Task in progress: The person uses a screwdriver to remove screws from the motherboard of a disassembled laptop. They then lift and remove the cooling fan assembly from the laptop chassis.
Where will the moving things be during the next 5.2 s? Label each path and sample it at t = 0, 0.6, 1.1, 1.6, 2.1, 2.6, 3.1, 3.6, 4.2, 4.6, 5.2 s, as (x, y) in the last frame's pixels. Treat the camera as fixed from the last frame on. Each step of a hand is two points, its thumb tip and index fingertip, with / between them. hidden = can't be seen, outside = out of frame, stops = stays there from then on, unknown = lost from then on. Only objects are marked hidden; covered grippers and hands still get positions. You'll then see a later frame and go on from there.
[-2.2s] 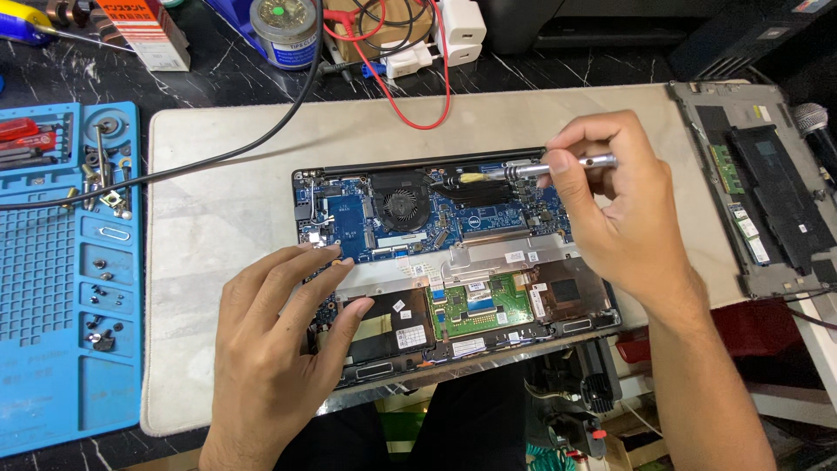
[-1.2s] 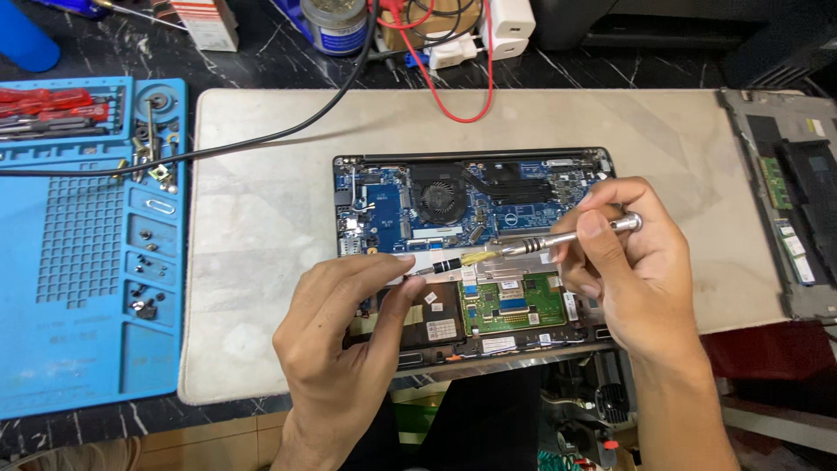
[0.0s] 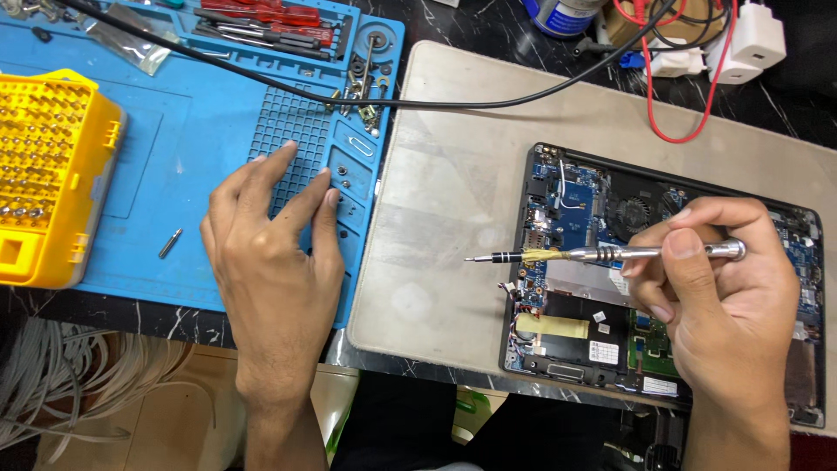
silver precision screwdriver with yellow tape: (604, 254) (786, 255) outside outside outside outside outside outside (813, 226) outside outside
left hand: (328, 197)/(330, 177) (508, 262)/(520, 229) (638, 300)/(629, 250) (699, 344)/(667, 256) (689, 346)/(670, 249) (692, 350)/(676, 251) (687, 460)/(675, 261) (675, 435)/(680, 257) stops
right hand: (676, 233)/(684, 229) outside outside outside outside outside outside outside/(834, 151) outside/(826, 179) outside/(835, 151) outside/(836, 156)

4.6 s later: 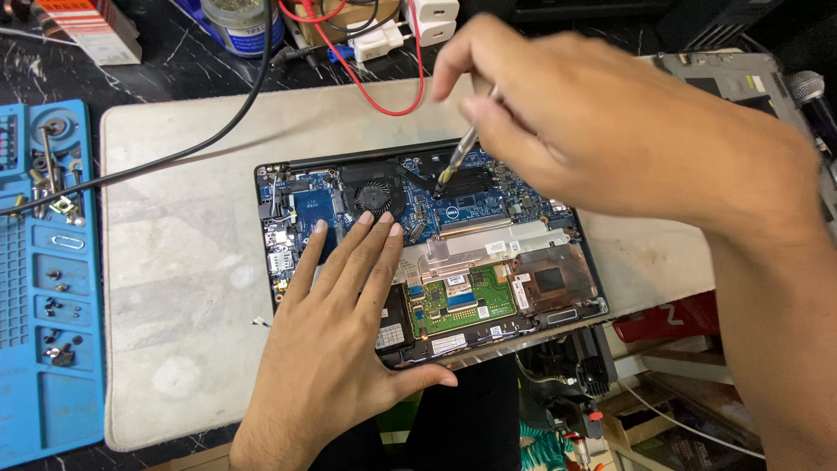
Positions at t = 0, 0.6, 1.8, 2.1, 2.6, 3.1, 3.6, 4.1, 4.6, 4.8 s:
silver precision screwdriver with yellow tape: (467, 141) (469, 150) (484, 132) (480, 138) (480, 142) (488, 145) (492, 149) (524, 151) (532, 230) (511, 242)
left hand: (465, 385)/(397, 229) (464, 384)/(398, 229) (463, 382)/(399, 229) (462, 381)/(398, 228) (463, 382)/(397, 229) (463, 381)/(400, 229) (462, 380)/(397, 229) (462, 390)/(400, 231) (388, 285)/(373, 264) (377, 288)/(368, 286)
right hand: (459, 107)/(442, 93) (465, 99)/(437, 98) (488, 132)/(467, 117) (489, 132)/(456, 111) (474, 110)/(457, 101) (498, 124)/(477, 99) (500, 123)/(485, 112) (536, 139)/(542, 112) (596, 197)/(594, 199) (573, 212)/(576, 211)

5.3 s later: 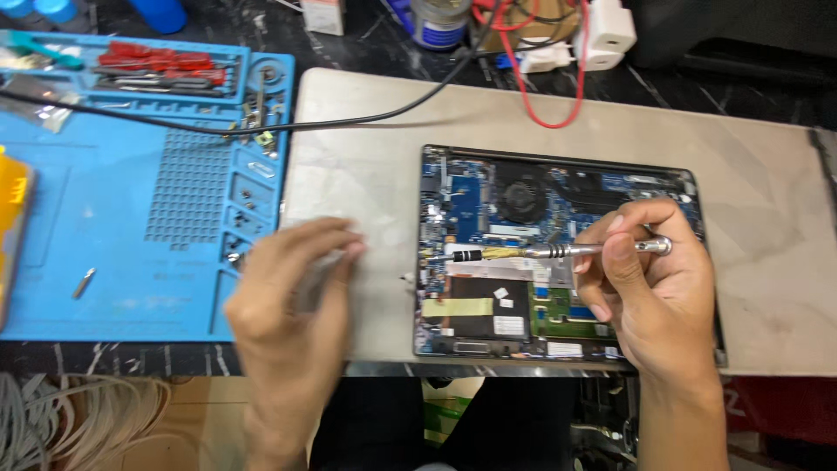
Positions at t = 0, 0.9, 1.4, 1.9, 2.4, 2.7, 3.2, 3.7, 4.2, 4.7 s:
silver precision screwdriver with yellow tape: (552, 251) (570, 243) (754, 233) (778, 218) (782, 214) (775, 211) (754, 188) (735, 156) (727, 154) (725, 142)
left hand: (356, 248)/(354, 235) (205, 220)/(214, 204) (501, 273)/(493, 243) (617, 303)/(611, 229) (617, 300)/(609, 228) (616, 301)/(609, 228) (618, 300)/(609, 227) (551, 281)/(556, 217) (556, 280)/(568, 221) (561, 280)/(567, 221)
right hand: (620, 238)/(622, 240) (629, 229)/(640, 227) (827, 235)/outside (812, 219)/outside (820, 211)/outside (806, 204)/outside (767, 174)/(800, 126) (765, 121)/(719, 121) (740, 122)/(695, 117) (748, 107)/(712, 102)

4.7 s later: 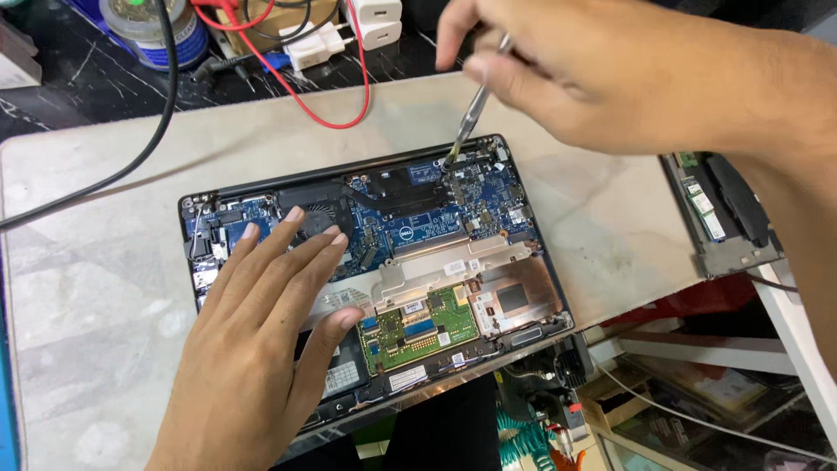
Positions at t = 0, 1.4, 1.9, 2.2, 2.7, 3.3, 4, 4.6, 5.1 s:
silver precision screwdriver with yellow tape: (475, 107) (470, 143) (481, 124) (483, 119) (480, 125) (481, 122) (489, 112) (492, 123) (510, 129)
left hand: (356, 312)/(346, 242) (507, 106)/(504, 101) (489, 133)/(499, 137) (508, 141)/(488, 123) (493, 124)/(510, 119) (495, 119)/(506, 112) (336, 273)/(320, 230) (323, 300)/(319, 290) (324, 304)/(318, 292)
right hand: (477, 65)/(450, 65) (451, 43)/(479, 66) (493, 77)/(447, 45) (472, 55)/(469, 59) (497, 73)/(457, 33) (489, 67)/(461, 57) (502, 73)/(471, 58) (501, 93)/(485, 71) (515, 103)/(516, 91)

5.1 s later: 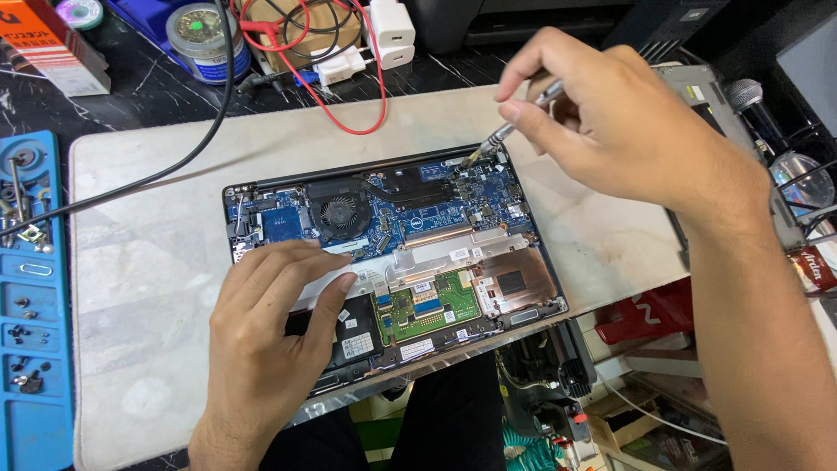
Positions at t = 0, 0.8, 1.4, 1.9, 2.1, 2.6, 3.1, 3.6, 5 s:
silver precision screwdriver with yellow tape: (505, 130) (458, 216) (313, 243) (330, 234) (356, 223) (518, 174) (555, 176) (542, 175) (480, 149)
left hand: (347, 275)/(342, 265) (326, 271)/(321, 266) (28, 329)/(16, 328) outside outside (383, 291)/(365, 261) (477, 291)/(438, 218) (469, 286)/(437, 219) (449, 275)/(433, 217)
right hand: (508, 108)/(509, 99) (499, 174)/(506, 174) (336, 208)/(352, 199) (357, 195)/(369, 191) (388, 182)/(406, 182) (562, 153)/(580, 139) (577, 149)/(594, 147) (553, 157)/(570, 144) (480, 96)/(456, 92)

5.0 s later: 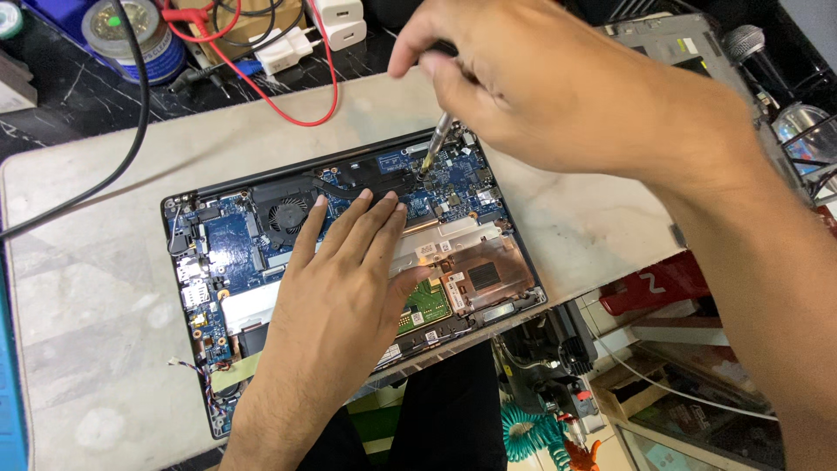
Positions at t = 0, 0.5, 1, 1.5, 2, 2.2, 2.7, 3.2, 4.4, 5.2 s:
silver precision screwdriver with yellow tape: (441, 131) (437, 128) (436, 125) (441, 126) (446, 125) (444, 116) (446, 126) (442, 130) (458, 135) (529, 182)
left hand: (425, 270)/(404, 208) (429, 154)/(449, 118) (443, 130)/(446, 111) (456, 136)/(480, 139) (480, 144)/(432, 139) (444, 127)/(462, 143) (468, 143)/(453, 138) (474, 142)/(425, 136) (362, 254)/(401, 194) (365, 267)/(355, 236)
right hand: (432, 71)/(408, 68) (410, 60)/(432, 80) (420, 48)/(459, 81) (434, 92)/(386, 58) (428, 82)/(408, 54) (441, 91)/(399, 44) (441, 95)/(400, 50) (439, 88)/(405, 52) (464, 107)/(446, 86) (569, 141)/(567, 158)

